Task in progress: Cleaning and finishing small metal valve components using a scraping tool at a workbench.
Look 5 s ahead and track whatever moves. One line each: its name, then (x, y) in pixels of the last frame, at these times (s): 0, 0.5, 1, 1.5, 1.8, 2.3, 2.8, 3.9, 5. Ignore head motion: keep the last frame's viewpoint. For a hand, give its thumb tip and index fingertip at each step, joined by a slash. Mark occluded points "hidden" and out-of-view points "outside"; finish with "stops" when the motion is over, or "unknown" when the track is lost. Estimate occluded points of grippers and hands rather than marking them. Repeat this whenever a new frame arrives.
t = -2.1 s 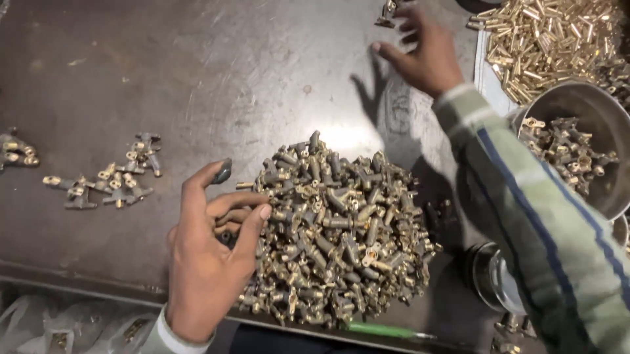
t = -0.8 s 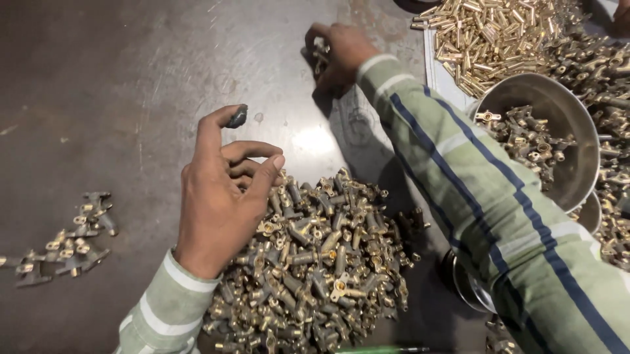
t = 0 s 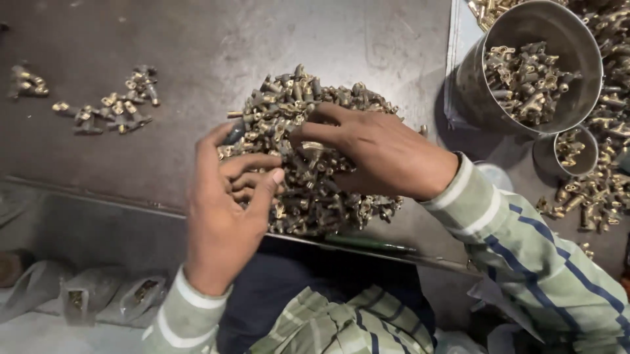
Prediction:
green-handled scraping tool: (366, 243) (366, 243) (366, 243) (366, 243) (368, 240) (367, 282) (349, 270) (328, 277) (428, 298)
small brass valve: hidden hidden hidden hidden hidden (407, 266) (399, 236) (368, 256) (427, 282)
left hand: (276, 170)/(237, 121) (299, 194)/(261, 148) (305, 205)/(265, 162) (327, 259)/(299, 217) (345, 273)/(329, 231) (358, 295)/(355, 257) (341, 290)/(329, 262) (326, 303)/(320, 282) (405, 301)/(387, 239)
right hand: (340, 174)/(296, 132) (343, 188)/(340, 143) (364, 200)/(372, 184) (393, 245)/(389, 232) (391, 253)/(392, 241) (407, 253)/(405, 249) (403, 247)/(400, 241) (403, 270)/(397, 249) (442, 269)/(424, 244)

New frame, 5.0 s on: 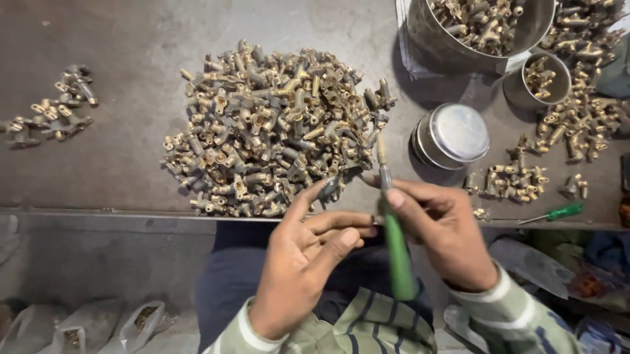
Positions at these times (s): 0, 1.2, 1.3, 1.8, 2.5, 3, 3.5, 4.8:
green-handled scraping tool: (396, 241) (432, 265) (433, 267) (415, 253) (333, 200) (317, 204) (318, 194) (317, 208)
small brass valve: (382, 218) hidden hidden hidden (398, 155) (373, 169) stops
left hand: (348, 232)/(330, 180) (318, 228)/(353, 176) (318, 230)/(354, 179) (340, 235)/(342, 178) (310, 222)/(312, 199) (294, 222)/(289, 199) (289, 208)/(291, 190) (289, 232)/(295, 211)
right hand: (393, 201)/(375, 183) (404, 221)/(376, 199) (404, 221)/(375, 199) (398, 208)/(369, 188) (420, 140)/(397, 139) (396, 157)/(377, 154) (386, 149)/(371, 154) (382, 160)/(368, 156)

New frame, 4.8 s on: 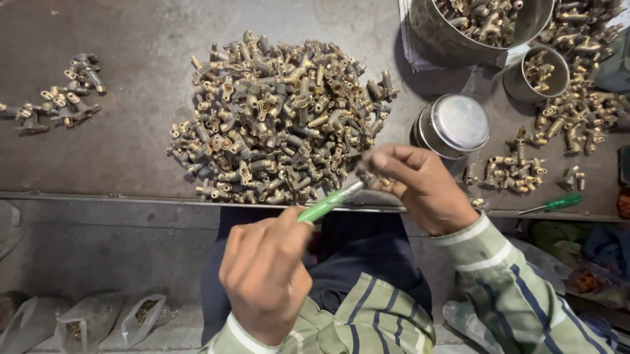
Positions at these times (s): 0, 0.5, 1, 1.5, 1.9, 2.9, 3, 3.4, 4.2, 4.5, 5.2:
green-handled scraping tool: (318, 210) (323, 217) (333, 220) (333, 231) (364, 174) (292, 205) (288, 211) (339, 216) (302, 256) (308, 255) (316, 248)
round lidded steel tin: (452, 126) (452, 126) (452, 126) (452, 126) (451, 131) (491, 125) stops
small brass valve: (368, 173) (372, 173) (379, 176) (382, 182) (416, 148) hidden hidden hidden hidden hidden hidden
small brass valve: hidden hidden hidden hidden hidden (392, 89) (397, 96) (384, 167) (337, 206) (339, 211) (358, 194)
left hand: (290, 234)/(297, 214) (313, 236)/(304, 207) (318, 230)/(314, 209) (321, 245)/(316, 216) (349, 191)/(337, 137) (286, 215)/(268, 180) (284, 221)/(267, 187) (333, 228)/(321, 196) (301, 260)/(283, 232) (308, 264)/(292, 236) (308, 256)/(293, 228)
right hand: (382, 164)/(367, 160) (391, 169)/(379, 159) (396, 170)/(384, 164) (395, 180)/(384, 167) (439, 136)/(448, 119) (396, 100)/(388, 84) (402, 103)/(400, 89) (394, 176)/(388, 156) (353, 224)/(346, 218) (365, 224)/(358, 212) (373, 189)/(363, 171)

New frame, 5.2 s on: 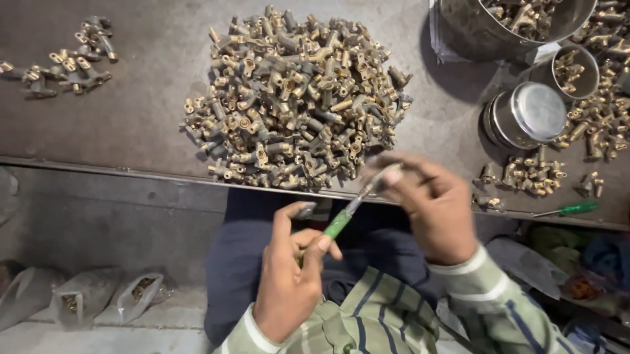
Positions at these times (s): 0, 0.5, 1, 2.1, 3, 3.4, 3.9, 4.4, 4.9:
green-handled scraping tool: (333, 229) (413, 248) (449, 283) (353, 222) (358, 216) (362, 222) (355, 235) (356, 220) (329, 225)
small brass valve: (379, 177) (400, 213) hidden (426, 172) (405, 189) (406, 189) (427, 174) (403, 192) hidden
left hand: (324, 236)/(310, 207) (365, 246)/(345, 193) (337, 236)/(379, 186) (333, 233)/(326, 211) (334, 228)/(333, 210) (349, 233)/(341, 209) (349, 237)/(345, 215) (343, 239)/(341, 214) (328, 231)/(313, 197)
right hand: (395, 173)/(386, 154) (416, 208)/(396, 196) (416, 235)/(394, 209) (449, 163)/(426, 155) (419, 189)/(404, 178) (424, 186)/(410, 175) (445, 172)/(430, 163) (425, 185)/(407, 178) (517, 112)/(505, 116)

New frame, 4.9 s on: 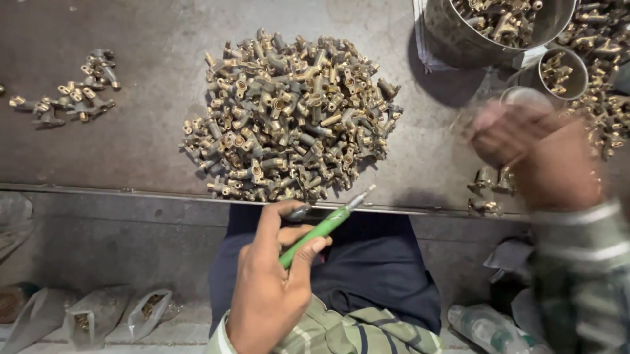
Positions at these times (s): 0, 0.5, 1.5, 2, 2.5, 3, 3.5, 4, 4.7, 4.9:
green-handled scraping tool: (319, 232) (312, 232) (335, 230) (297, 236) (366, 237) (446, 285) (447, 287) (337, 223) (345, 229) (338, 242)
small brass valve: hidden (376, 135) (372, 200) (336, 194) (389, 250) (392, 236) (395, 221) (397, 207) (399, 194) (401, 203)
left hand: (318, 238)/(302, 205) (308, 237)/(291, 211) (325, 250)/(327, 210) (294, 245)/(283, 225) (350, 243)/(333, 203) (357, 257)/(358, 196) (357, 257)/(367, 201) (333, 244)/(317, 212) (326, 243)/(323, 217) (324, 247)/(314, 216)
right hand: (503, 113)/(491, 117) (380, 143)/(381, 120) (394, 210)/(374, 189) (375, 182)/(366, 166) (389, 215)/(366, 201) (408, 238)/(386, 213) (414, 235)/(386, 214) (402, 191)/(382, 178) (421, 188)/(405, 171) (420, 193)/(404, 167)

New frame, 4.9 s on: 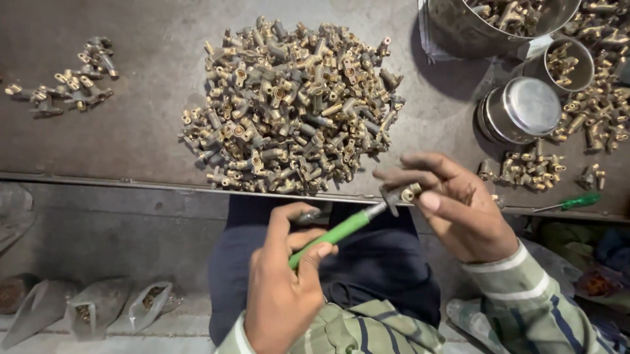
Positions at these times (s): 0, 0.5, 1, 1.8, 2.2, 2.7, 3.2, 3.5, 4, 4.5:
green-handled scraping tool: (335, 235) (339, 222) (340, 234) (330, 233) (309, 228) (302, 228) (308, 228) (309, 225) (341, 217) (311, 249)
small brass valve: (399, 196) (397, 181) (407, 175) (401, 194) hidden hidden hidden hidden hidden hidden
small brass valve: hidden hidden hidden hidden hidden (387, 143) (380, 140) (391, 151) (378, 189) (355, 211)
left hand: (321, 240)/(310, 209) (338, 235)/(329, 214) (336, 238)/(330, 215) (325, 241)/(309, 206) (305, 233)/(288, 206) (299, 234)/(281, 207) (306, 235)/(289, 207) (307, 233)/(288, 207) (320, 245)/(325, 209) (311, 258)/(300, 233)
right hand: (418, 186)/(401, 159) (416, 180)/(403, 172) (431, 166)/(417, 161) (420, 185)/(408, 176) (558, 47)/(534, 51) (395, 143)/(399, 132) (379, 143)/(379, 126) (393, 162)/(401, 150) (381, 181)/(377, 181) (377, 171)/(366, 167)

